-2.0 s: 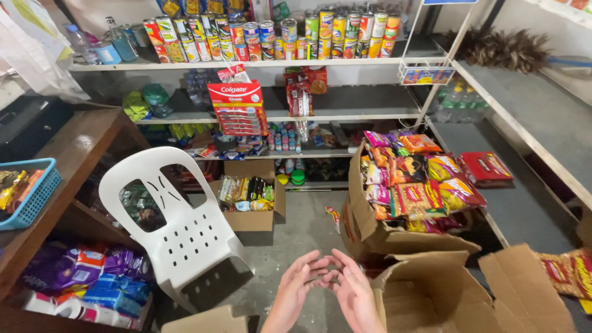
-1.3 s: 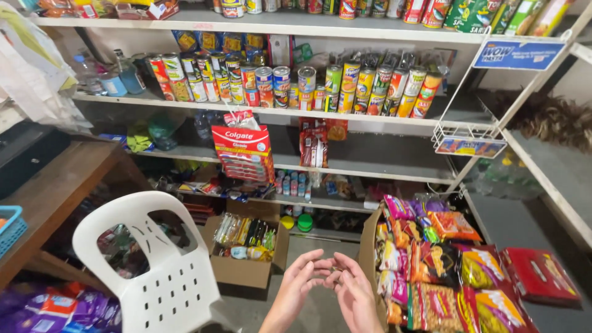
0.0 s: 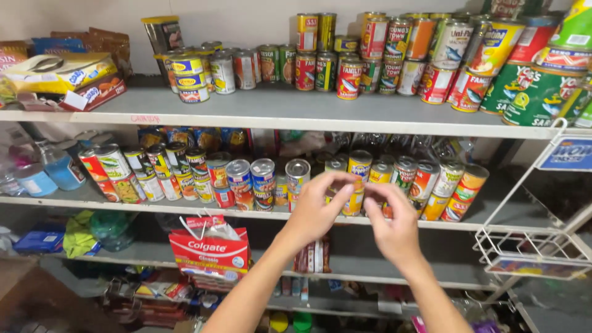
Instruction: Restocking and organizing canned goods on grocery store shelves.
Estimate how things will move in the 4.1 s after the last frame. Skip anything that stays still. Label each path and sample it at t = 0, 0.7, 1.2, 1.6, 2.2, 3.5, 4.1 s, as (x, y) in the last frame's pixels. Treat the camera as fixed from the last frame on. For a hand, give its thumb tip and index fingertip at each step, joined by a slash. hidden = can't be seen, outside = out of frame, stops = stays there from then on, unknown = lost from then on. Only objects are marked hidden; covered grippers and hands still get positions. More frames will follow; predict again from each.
red Family's Brand sardine can: (349, 78) (349, 78) (337, 69) (341, 73) (346, 83) (337, 117) (329, 243)
red Family's Brand sardine can: (374, 38) (374, 38) (374, 38) (357, 36) (366, 45) (374, 112) (366, 265)
left hand: (352, 188)/(353, 179) (349, 82)/(347, 55) (341, 91)/(339, 71) (344, 90)/(338, 66) (350, 89)/(337, 72) (333, 101)/(334, 101) (311, 214)/(333, 223)
right hand: (368, 201)/(367, 187) (363, 67)/(365, 51) (363, 66)/(363, 20) (361, 61)/(368, 15) (361, 55)/(380, 34) (386, 106)/(382, 94) (405, 224)/(367, 208)

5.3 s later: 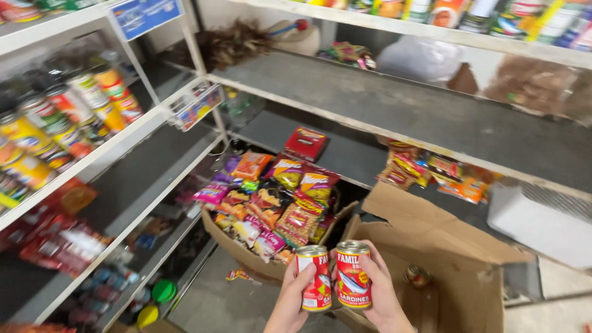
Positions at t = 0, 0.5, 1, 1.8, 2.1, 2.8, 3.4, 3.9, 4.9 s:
red Family's Brand sardine can: (314, 277) (421, 322) outside outside outside outside outside outside outside
red Family's Brand sardine can: (353, 275) outside outside outside outside outside outside outside outside
left hand: (311, 264)/(316, 251) (418, 297)/(435, 303) outside outside outside outside outside outside outside
right hand: (362, 256)/(351, 247) outside/(480, 323) outside outside outside outside outside outside outside

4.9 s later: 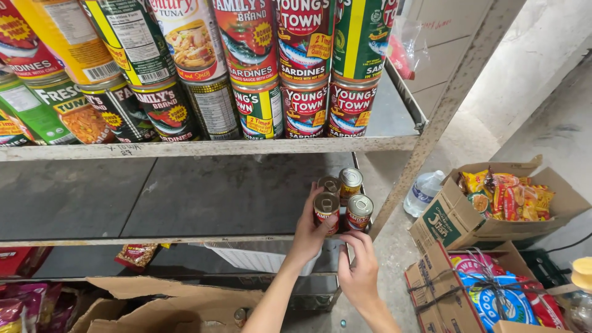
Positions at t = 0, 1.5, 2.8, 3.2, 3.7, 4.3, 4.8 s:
red Family's Brand sardine can: (326, 213) (335, 210) (351, 217) hidden hidden hidden hidden
left hand: (336, 216)/(321, 187) (334, 231)/(315, 181) outside/(236, 325) outside outside unknown
right hand: (344, 248)/(343, 238) (332, 256)/(338, 228) outside/(257, 325) outside outside unknown

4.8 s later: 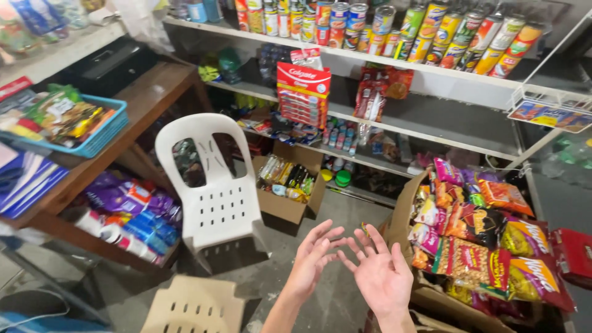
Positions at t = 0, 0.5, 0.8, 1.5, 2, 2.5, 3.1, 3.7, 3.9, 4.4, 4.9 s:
left hand: (325, 240)/(330, 222) (346, 161)/(350, 152) (349, 123)/(354, 117) (394, 47)/(398, 40) outside outside outside outside outside outside outside
right hand: (397, 242)/(369, 227) (408, 168)/(385, 158) (400, 127)/(381, 118) (435, 47)/(417, 41) outside outside outside outside outside outside outside

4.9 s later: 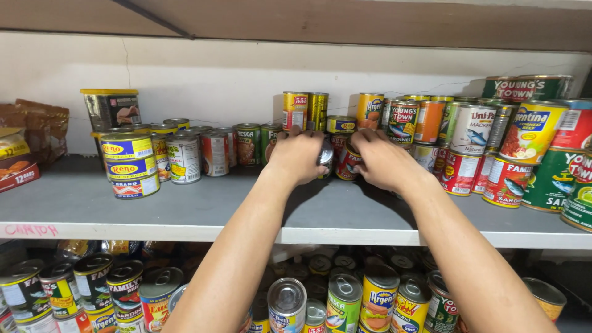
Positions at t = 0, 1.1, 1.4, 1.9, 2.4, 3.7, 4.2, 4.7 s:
green Young's Town sardine can: (324, 155) (325, 168) (272, 230) outside hidden hidden hidden hidden
orange-red Family's Brand sardine can: (349, 161) (365, 163) (336, 204) outside outside hidden hidden hidden
left hand: (323, 173)/(316, 143) (338, 168)/(292, 117) (245, 201)/(245, 177) outside unknown
right hand: (355, 171)/(354, 143) (362, 158)/(370, 137) (369, 164)/(338, 164) outside outside unknown

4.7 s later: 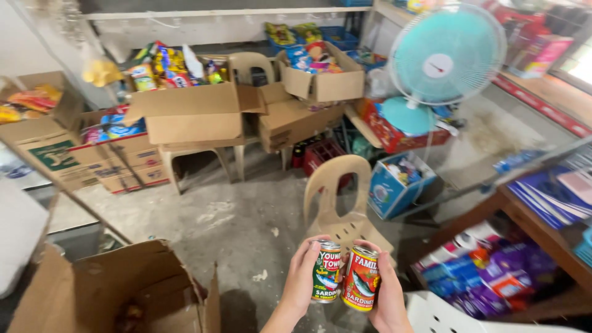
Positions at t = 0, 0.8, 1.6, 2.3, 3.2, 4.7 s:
green Young's Town sardine can: (326, 272) (192, 225) (125, 173) (104, 136) outside outside
orange-red Family's Brand sardine can: (362, 277) (218, 207) (145, 155) (121, 120) outside outside
left hand: (315, 243)/(329, 240) (169, 211)/(181, 202) (96, 167)/(104, 162) (79, 129)/(87, 127) outside outside
right hand: (385, 250)/(358, 244) (219, 178)/(202, 189) (135, 131)/(122, 147) (111, 100)/(100, 115) outside outside

